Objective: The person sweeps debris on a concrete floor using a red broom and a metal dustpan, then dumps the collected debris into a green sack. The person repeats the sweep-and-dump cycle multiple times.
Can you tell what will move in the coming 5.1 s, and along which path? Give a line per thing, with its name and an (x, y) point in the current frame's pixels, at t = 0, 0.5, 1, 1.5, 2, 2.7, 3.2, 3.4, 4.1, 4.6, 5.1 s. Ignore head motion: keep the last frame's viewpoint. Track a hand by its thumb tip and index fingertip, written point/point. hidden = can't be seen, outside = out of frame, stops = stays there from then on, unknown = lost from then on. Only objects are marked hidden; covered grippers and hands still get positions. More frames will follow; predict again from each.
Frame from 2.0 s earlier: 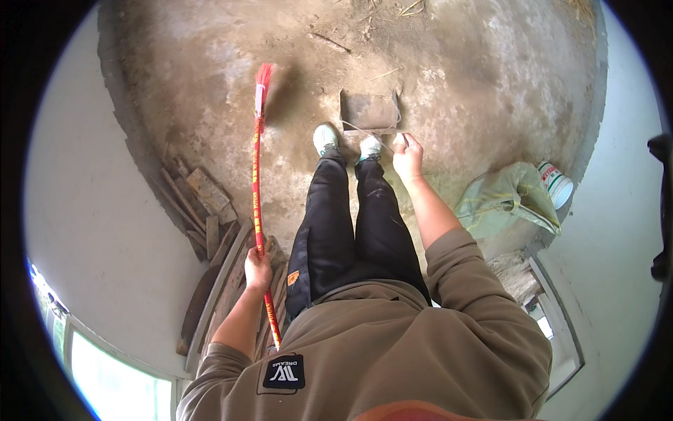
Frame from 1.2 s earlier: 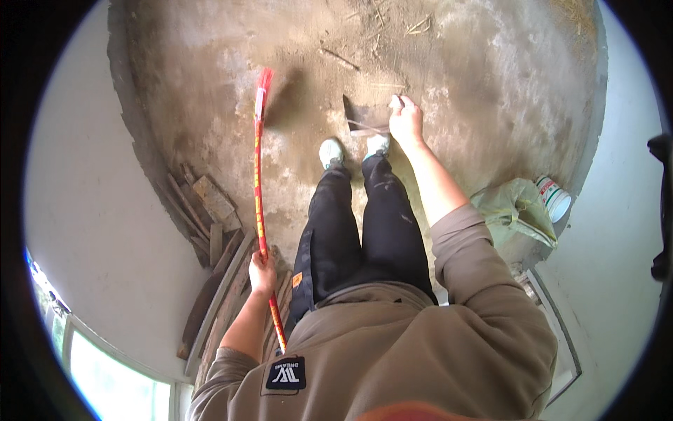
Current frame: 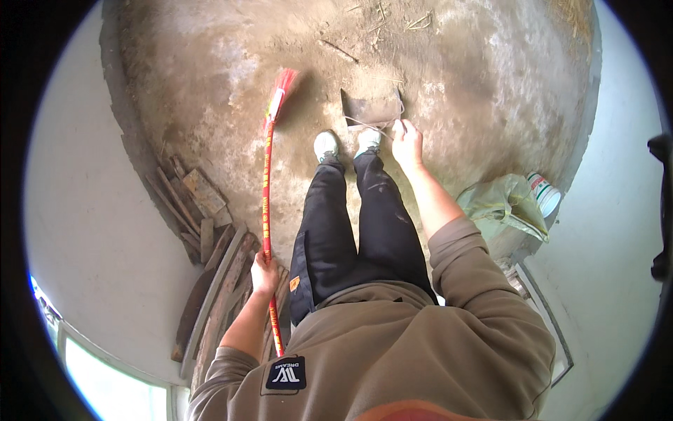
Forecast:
red broom: (267, 175) (269, 175) (270, 179) (269, 178) (255, 149) (331, 4) (317, 72) (312, 69) (229, 157) (235, 208) (149, 223)
long-handled metal dustpan: (371, 111) (374, 109) (369, 113) (359, 107) (364, 76) (374, 37) (374, 41) (368, 45) (367, 65) (369, 72) (355, 63)
left hand: (272, 260)/(265, 254) (272, 259)/(266, 252) (272, 260)/(265, 254) (275, 261)/(270, 256) (257, 232)/(250, 226) (287, 60)/(277, 43) (273, 149)/(267, 123) (270, 137)/(263, 120) (220, 215)/(214, 203) (228, 243)/(222, 237) (141, 256)/(139, 249)
right hand: (398, 122)/(396, 125) (405, 133)/(404, 134) (399, 137)/(397, 138) (398, 119)/(396, 121) (398, 72)/(395, 77) (377, 35)/(376, 37) (381, 47)/(378, 63) (386, 40)/(382, 57) (400, 167)/(398, 170) (390, 166)/(390, 169) (410, 104)/(407, 115)

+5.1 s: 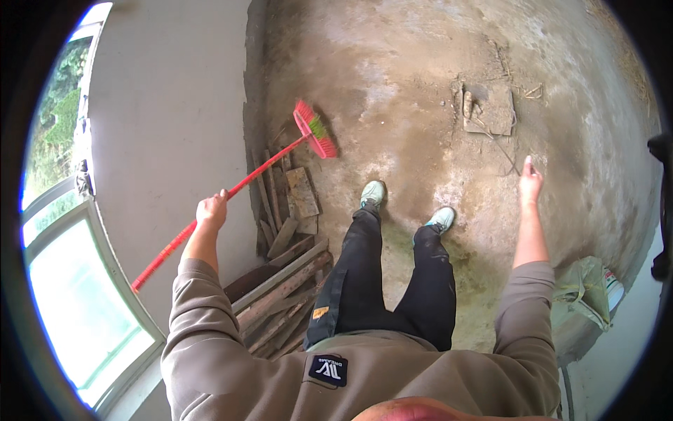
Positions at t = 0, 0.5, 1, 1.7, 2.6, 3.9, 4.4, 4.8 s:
red broom: (250, 177) (228, 168) (226, 226) (226, 226) hidden hidden hidden hidden
long-handled metal dustpan: (488, 109) (470, 137) (501, 216) (562, 318) (615, 336) (616, 353) (613, 342) (607, 349)
green woven sack: (579, 300) (579, 300) (579, 300) (579, 300) (579, 300) (570, 314) (556, 294) (557, 298)
left hand: (219, 206)/(221, 199) (202, 183)/(199, 172) (462, 247)/(462, 263) (559, 289)/(553, 292) (620, 303)/(617, 289) unknown
right hand: (529, 156)/(523, 169) (546, 184)/(536, 205) (519, 263)/(490, 266) (577, 322)/(564, 313) unknown

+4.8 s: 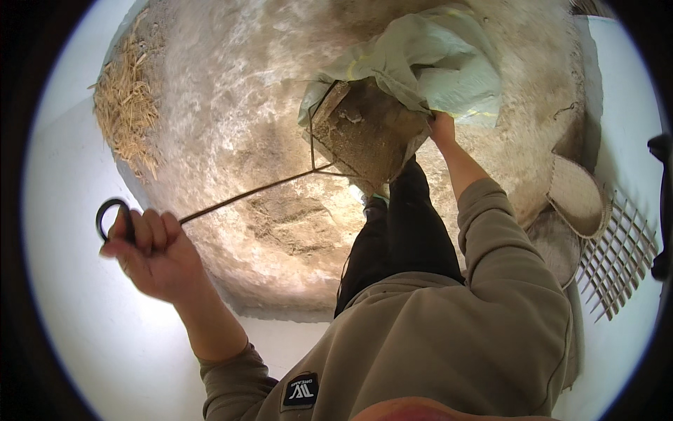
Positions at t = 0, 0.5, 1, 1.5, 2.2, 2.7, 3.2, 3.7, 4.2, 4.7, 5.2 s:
long-handled metal dustpan: (366, 132) (385, 135) (441, 134) (472, 123) (489, 136) (509, 146) (460, 137) (417, 139) (296, 312) (339, 344) (328, 323)
green woven sack: (421, 72) (414, 77) (422, 70) (435, 69) (436, 66) (444, 70) (449, 66) (435, 65) (399, 81) (398, 92) (398, 92)
left hand: (104, 259)/(118, 219) (181, 126)/(219, 99) (340, 48)/(345, 49) (368, 26)/(365, 32) outside unknown
right hand: (429, 114)/(428, 111) (424, 138)/(424, 135) (432, 104)/(432, 108) (441, 102)/(442, 106) (443, 107)/(442, 112) (447, 102)/(446, 108) (446, 102)/(445, 109) (454, 102)/(454, 107) (458, 118)/(467, 118) (359, 291)/(352, 283) (337, 342)/(325, 333)

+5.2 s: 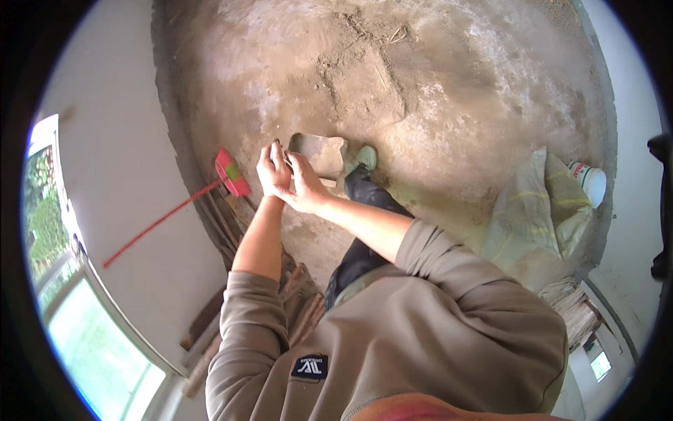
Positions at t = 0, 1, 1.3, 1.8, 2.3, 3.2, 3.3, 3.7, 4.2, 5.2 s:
long-handled metal dustpan: (319, 157) (314, 96) (318, 98) (325, 98) (345, 62) (346, 28) (345, 32) (342, 45) (337, 58) (494, 174)
left hand: (279, 148)/(278, 145) (291, 96)/(291, 96) (288, 98)/(289, 97) (283, 95)/(286, 96) (292, 46)/(304, 46) (318, 34)/(321, 34) (318, 43)/(320, 43) (313, 118)/(313, 114) (308, 68)/(310, 71) (532, 20)/(505, 28)
right hand: (274, 187)/(288, 153) (278, 83)/(285, 80) (279, 86)/(285, 88) (284, 84)/(290, 82) (297, 44)/(305, 41) (314, 19)/(321, 13) (314, 30)/(321, 23) (305, 115)/(309, 98) (306, 104)/(319, 89) (417, 290)/(417, 291)

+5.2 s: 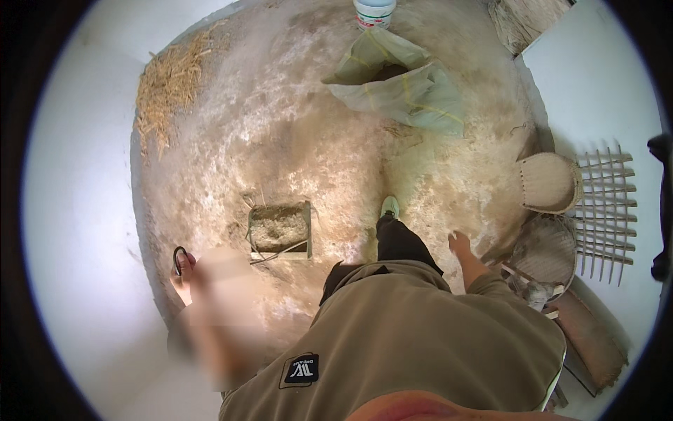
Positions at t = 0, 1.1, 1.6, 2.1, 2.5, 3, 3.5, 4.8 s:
long-handled metal dustpan: (280, 230) (394, 31) (405, 31) (416, 32) (418, 31) (407, 37) (407, 36) (305, 264)
green woven sack: (397, 84) (415, 72) (416, 78) (415, 80) (419, 78) (419, 75) (419, 72) (373, 88)
left hand: (180, 252)/(190, 262) outside outside outside outside/(410, 0) (406, 0)/(401, 7) outside/(393, 3) (298, 307)/(310, 300)
right hand: (448, 234)/(454, 231) (412, 78)/(417, 99) (411, 87)/(408, 97) (396, 93)/(397, 102) (396, 88)/(397, 96) (394, 85)/(394, 91) (396, 88)/(397, 95) (348, 210)/(346, 205)

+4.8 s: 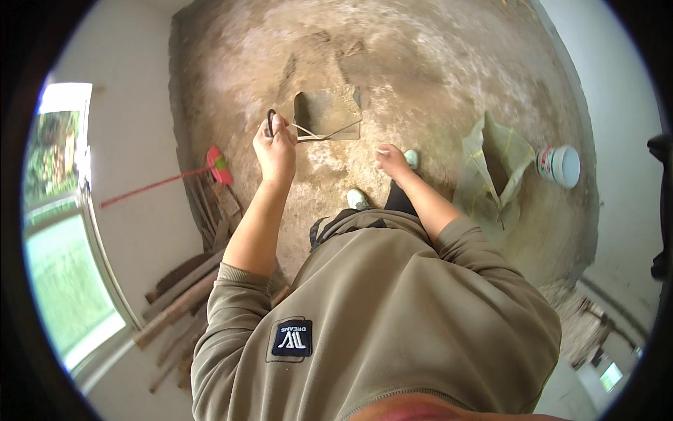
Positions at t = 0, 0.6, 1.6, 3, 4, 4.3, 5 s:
red broom: (170, 180) (170, 180) (174, 194) (204, 123) (221, 122) (206, 131) (205, 138)
long-handled metal dustpan: (327, 114) (243, 117) (258, 109) (326, 133) (332, 138) (334, 140) (333, 147)
left hand: (278, 114)/(288, 125) (272, 128)/(263, 116) (143, 206)/(143, 206) (198, 119)/(197, 122) (210, 120)/(214, 121) (197, 129)/(198, 128) (201, 134)/(200, 137)
right hand: (373, 152)/(376, 149) (263, 118)/(259, 126) (279, 100)/(285, 113) (340, 160)/(337, 175) (345, 166)/(336, 182) (346, 170)/(336, 185) (345, 179)/(336, 193)

